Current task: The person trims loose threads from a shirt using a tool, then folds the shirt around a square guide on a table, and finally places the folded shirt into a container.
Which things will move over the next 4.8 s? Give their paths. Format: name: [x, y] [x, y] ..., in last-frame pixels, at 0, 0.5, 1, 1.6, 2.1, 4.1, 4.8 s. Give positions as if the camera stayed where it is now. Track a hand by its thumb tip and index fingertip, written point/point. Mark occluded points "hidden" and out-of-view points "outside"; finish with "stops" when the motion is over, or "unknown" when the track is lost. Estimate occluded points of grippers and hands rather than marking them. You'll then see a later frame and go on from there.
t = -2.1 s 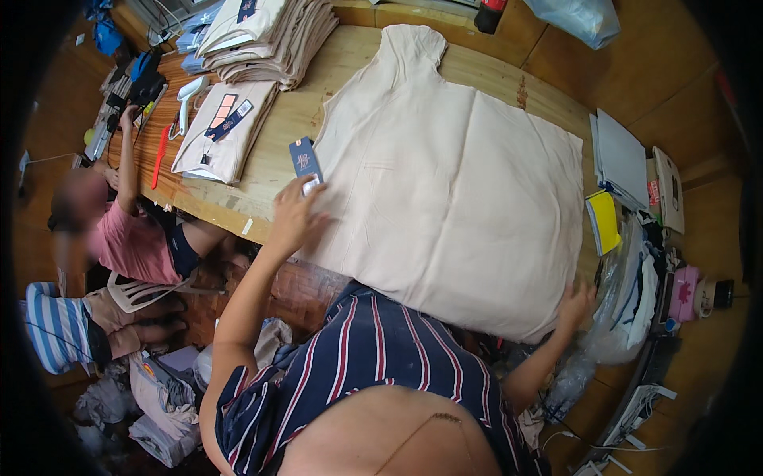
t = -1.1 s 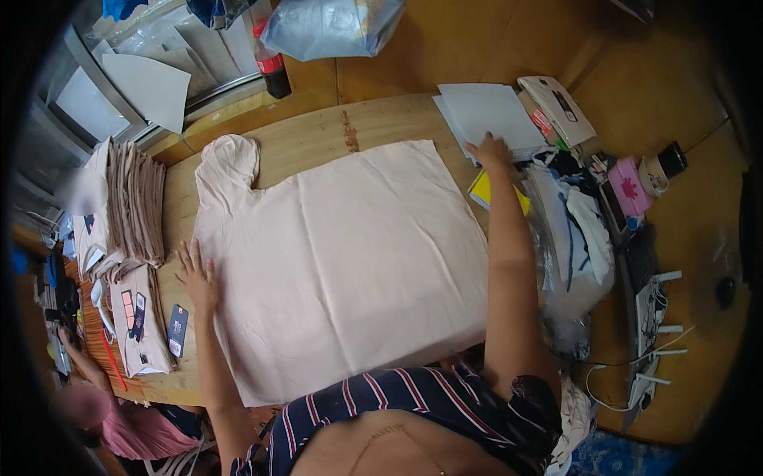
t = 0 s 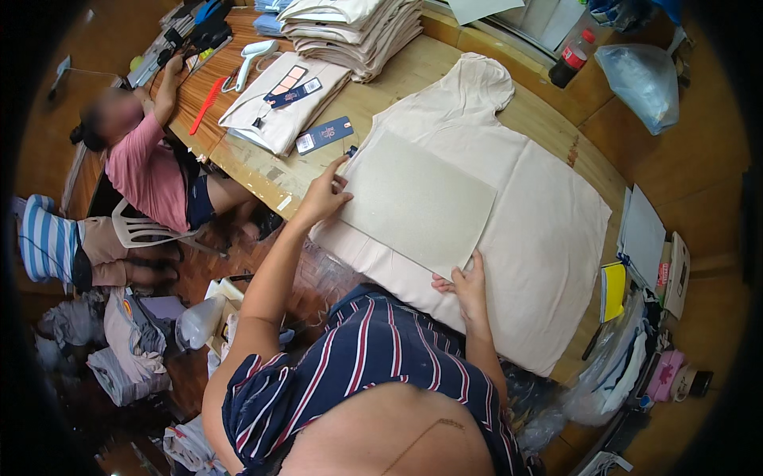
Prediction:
pale pink shirt: [501, 232] [501, 232] [490, 230] [493, 225] [461, 247] [462, 257] [465, 236]
square cardboard folding guide: [417, 200] [415, 192] [423, 195] [419, 203] [419, 203] [382, 226] [379, 164]
left hand: [351, 199]/[348, 158] [375, 228]/[379, 212] [380, 177]/[385, 166] [422, 74]/[423, 68] [360, 214]/[366, 195] [393, 181]/[404, 154] [295, 232]/[285, 220]
right hand: [453, 266]/[469, 246] [445, 254]/[478, 233] [604, 238]/[612, 235] [637, 257]/[643, 254] [570, 344]/[568, 342] [554, 295]/[569, 285] [549, 356]/[553, 335]

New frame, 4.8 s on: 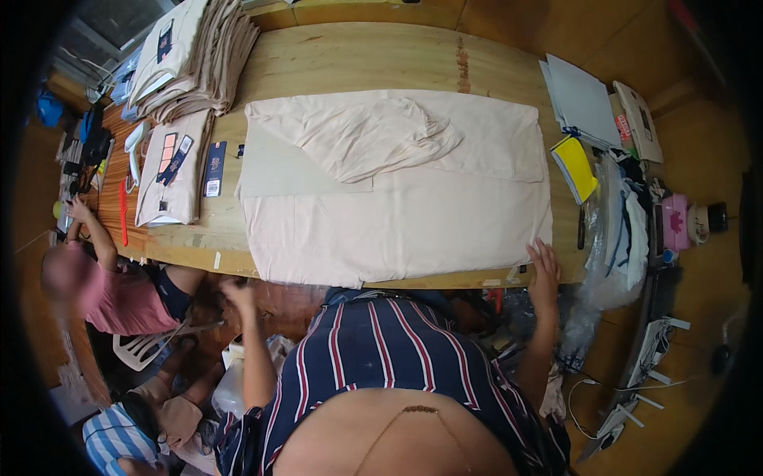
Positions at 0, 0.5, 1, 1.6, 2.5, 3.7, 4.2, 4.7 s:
pale pink shirt: [396, 190] [396, 230] [395, 207] [367, 210] [369, 193] [381, 202] [369, 190] [384, 198]
left hand: [248, 272]/[236, 266] [233, 353]/[243, 328] [260, 166]/[252, 160] [277, 238]/[264, 218] [265, 244]/[253, 225] [306, 185]/[302, 166] [511, 205]/[505, 192] [510, 200]/[512, 184]
right hand: [542, 263]/[535, 240] [564, 276]/[562, 267] [549, 187]/[558, 179] [434, 207]/[430, 179] [345, 65]/[348, 56] [531, 234]/[547, 225] [527, 207]/[536, 188] [525, 254]/[529, 258]

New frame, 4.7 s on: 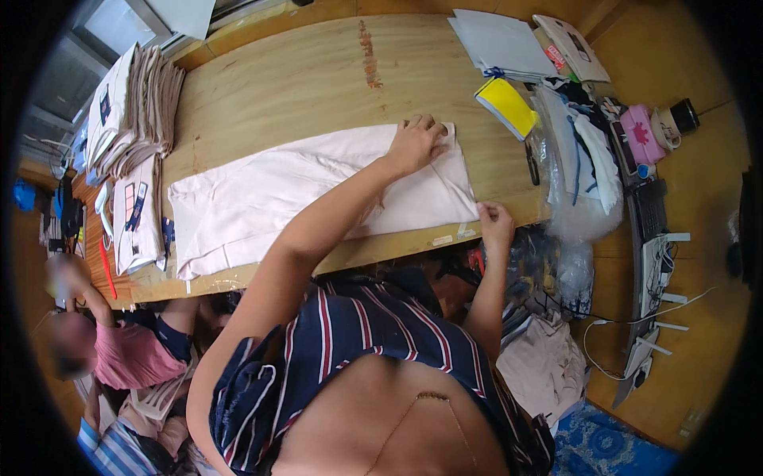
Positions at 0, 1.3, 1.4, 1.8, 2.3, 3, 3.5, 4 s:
pale pink shirt: [312, 190] [272, 201] [270, 202] [272, 203] [272, 203] [272, 203] [272, 203] [254, 213]
black thread snips: [532, 163] [532, 163] [532, 163] [532, 163] [483, 164] [385, 172] [408, 155] hidden
left hand: [441, 155]/[439, 139] [409, 237]/[405, 197] [408, 237]/[406, 198] [408, 235]/[404, 199] [375, 193]/[370, 179] [351, 160]/[350, 160] [367, 166]/[365, 162] [416, 230]/[401, 188]
right hand: [477, 205]/[484, 209] [385, 123]/[372, 119] [371, 132]/[361, 127] [357, 151]/[358, 150] [517, 144]/[519, 142] [390, 179]/[395, 168] [408, 155]/[413, 147] [373, 155]/[359, 136]

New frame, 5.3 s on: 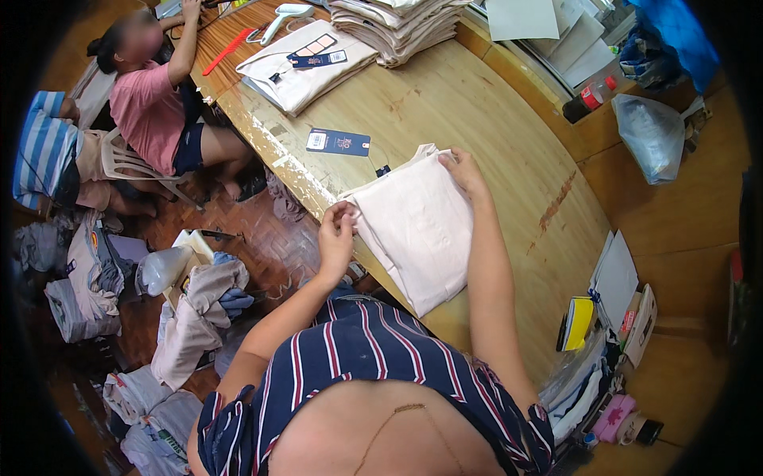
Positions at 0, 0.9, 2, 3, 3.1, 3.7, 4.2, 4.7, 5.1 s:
pale pink shirt: [417, 226] [410, 224] [475, 172] [459, 217] [456, 214] [458, 218] [452, 217] [350, 113] [298, 62]
left hand: [348, 214]/[345, 204] [364, 178]/[348, 171] [425, 119]/[429, 105] [404, 268]/[425, 255] [424, 275]/[441, 263] [406, 246]/[405, 234] [395, 233]/[374, 214] [268, 135]/[265, 126] [246, 73]/[243, 73]
right hand: [440, 156]/[444, 155] [434, 157]/[448, 147] [549, 159]/[552, 149] [503, 247]/[490, 228] [500, 243]/[487, 227] [507, 223]/[509, 214] [481, 260]/[470, 253] [366, 181]/[361, 168] [303, 93]/[311, 88]

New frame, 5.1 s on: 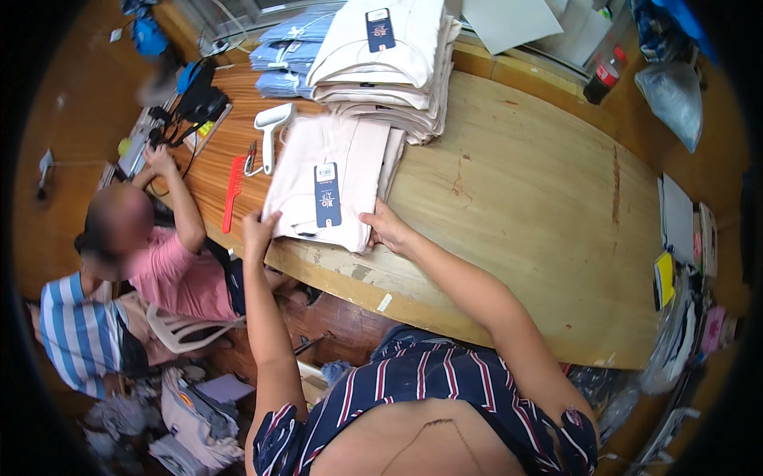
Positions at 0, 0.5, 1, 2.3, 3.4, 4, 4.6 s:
pale pink shirt: [328, 181] [338, 184] hidden hidden [351, 195] stops
pale pink shirt: hidden outside outside [578, 403] [536, 371] [609, 290] [546, 265]
left hand: [274, 213]/[269, 212] [312, 165]/[299, 139] [428, 131]/[431, 103] [596, 430]/[610, 420] [598, 390]/[627, 350] [620, 157]/[635, 130] [459, 199]/[467, 180]
right hand: [356, 215]/[357, 200] [350, 229]/[361, 214] [535, 456]/[536, 453] outside [580, 406]/[582, 399] [714, 296]/[725, 293] [630, 289]/[639, 279]

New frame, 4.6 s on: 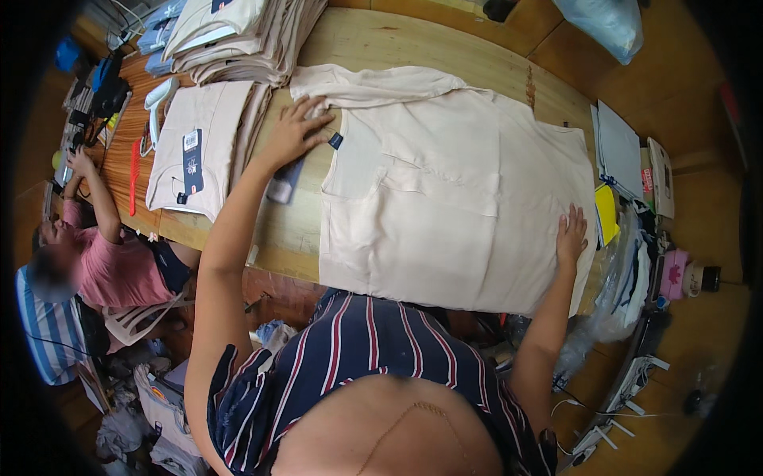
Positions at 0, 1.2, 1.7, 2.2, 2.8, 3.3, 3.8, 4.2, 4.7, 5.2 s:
black thread snips: [596, 230] [596, 230] [604, 256] [462, 207] [463, 202] [501, 203] [460, 194] [452, 200] [481, 197] [463, 182]
left hand: [322, 136]/[329, 115] [428, 187]/[429, 182] [434, 193]/[434, 186] [434, 193]/[431, 189] [432, 191]/[432, 187] [350, 303]/[352, 298] [427, 174]/[431, 169] [429, 174]/[429, 171] [402, 228]/[403, 226] [373, 177]/[380, 165]
right hand: [561, 219]/[571, 208] [596, 237]/[601, 230] [594, 261]/[604, 254] [464, 206]/[472, 201] [464, 203]/[472, 196] [493, 204]/[505, 197] [451, 197]/[462, 190] [446, 203]/[456, 196] [478, 195]/[483, 187] [455, 182]/[463, 170]

